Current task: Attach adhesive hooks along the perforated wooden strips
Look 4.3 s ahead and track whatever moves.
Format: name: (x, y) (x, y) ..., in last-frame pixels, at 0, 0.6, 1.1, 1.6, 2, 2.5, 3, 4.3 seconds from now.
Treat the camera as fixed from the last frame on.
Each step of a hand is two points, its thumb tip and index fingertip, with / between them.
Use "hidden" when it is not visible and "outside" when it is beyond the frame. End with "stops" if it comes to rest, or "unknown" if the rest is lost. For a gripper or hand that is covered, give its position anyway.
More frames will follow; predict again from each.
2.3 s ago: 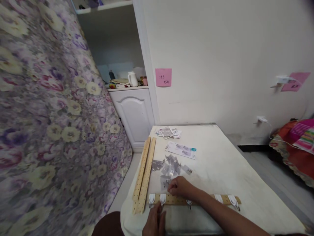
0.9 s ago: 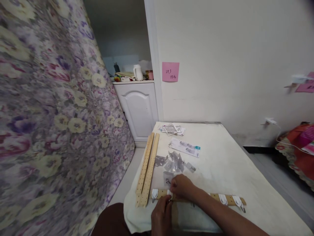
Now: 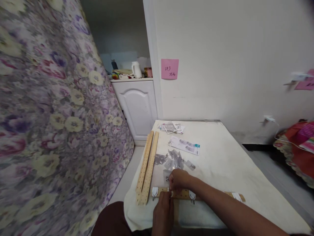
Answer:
white adhesive hook: (192, 195) (192, 195) (192, 195) (192, 194) (192, 193) (188, 192) (186, 192) (187, 194)
right hand: (172, 192)/(172, 189) (172, 191)/(171, 189) (188, 178)/(184, 180) (198, 200)/(190, 192) (197, 200)/(192, 192) (194, 196)/(188, 190) (191, 198)/(185, 191) (185, 192)/(186, 190)

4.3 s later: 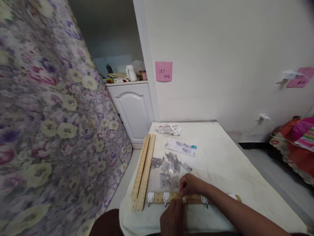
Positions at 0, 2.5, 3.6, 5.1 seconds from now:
white adhesive hook: (205, 200) (199, 196) (199, 197) (198, 195)
right hand: (182, 196)/(182, 194) (207, 201)/(198, 195) (198, 195)/(196, 193) (229, 201)/(216, 195)

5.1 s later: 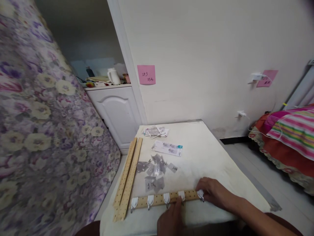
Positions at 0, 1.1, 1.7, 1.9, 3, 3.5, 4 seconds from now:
left hand: (174, 221)/(179, 198) (174, 220)/(178, 199) (196, 225)/(197, 206) (195, 220)/(196, 199) (194, 220)/(196, 198) unknown
right hand: (208, 197)/(197, 193) (205, 198)/(193, 192) (202, 185)/(200, 187) (197, 190)/(196, 191) (196, 190)/(195, 189) (226, 195)/(218, 187) (217, 196)/(214, 194)

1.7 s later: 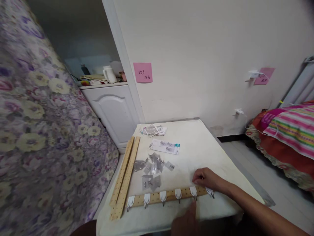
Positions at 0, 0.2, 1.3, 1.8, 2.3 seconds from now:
left hand: (191, 222)/(193, 203) (190, 217)/(192, 197) (190, 217)/(192, 196) unknown
right hand: (198, 182)/(196, 185) (193, 188)/(192, 189) (192, 188)/(191, 187) (222, 192)/(213, 185) (212, 193)/(209, 191)

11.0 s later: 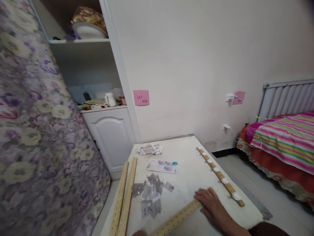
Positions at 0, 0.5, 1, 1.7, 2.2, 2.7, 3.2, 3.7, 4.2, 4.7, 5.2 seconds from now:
bare perforated wooden strip: (181, 217) (182, 226) (184, 228) (188, 229) (189, 230) (187, 227) (186, 229) (187, 230) (184, 231) (183, 233) (186, 230)
bare perforated wooden strip: (128, 197) (128, 197) (128, 200) (123, 198) (119, 204) (120, 203) (118, 205) (117, 210) stops
bare perforated wooden strip: (119, 200) (119, 200) (119, 203) (116, 199) (116, 207) (117, 206) (115, 209) (114, 213) stops
clear square adhesive hook: (156, 206) (156, 206) (156, 206) (156, 206) (156, 206) (156, 206) (156, 206) (156, 206) (156, 206) (154, 213) (169, 203)
right hand: (203, 208)/(196, 198) (207, 218)/(201, 212) (211, 225)/(204, 212) (211, 228)/(204, 213) (211, 227)/(204, 213) (207, 228)/(201, 215) (210, 229)/(204, 215) (213, 229)/(207, 216) (179, 211)/(176, 213) (163, 209)/(161, 215) (174, 200)/(174, 201)

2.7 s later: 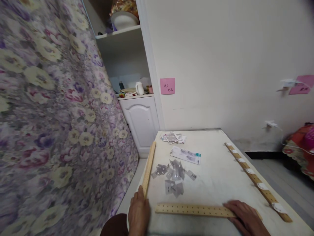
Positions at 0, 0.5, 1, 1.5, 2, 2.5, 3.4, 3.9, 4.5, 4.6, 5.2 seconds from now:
bare perforated wooden strip: (205, 210) (204, 212) (205, 213) (203, 213) (202, 214) (204, 213) (212, 215) stops
clear square adhesive hook: (179, 189) (179, 189) (179, 189) (179, 189) (177, 190) (192, 186) (185, 217) (181, 225) (161, 217) (161, 215) (160, 214)
left hand: (144, 200)/(140, 187) (145, 201)/(142, 189) (160, 214)/(160, 202) (159, 213)/(162, 203) (158, 213)/(161, 203) (158, 213)/(161, 202) (179, 215)/(183, 219) (178, 226)/(180, 235) (159, 214)/(161, 227) (158, 213)/(160, 224) (157, 212)/(159, 221)
right hand: (231, 219)/(224, 206) (233, 222)/(227, 207) (236, 222)/(231, 209) (201, 195)/(197, 196) (185, 189)/(183, 193) (197, 185)/(196, 186) (187, 207)/(191, 210) (184, 217)/(187, 218) (167, 204)/(166, 206) (167, 203)/(165, 205) (168, 201)/(165, 202)

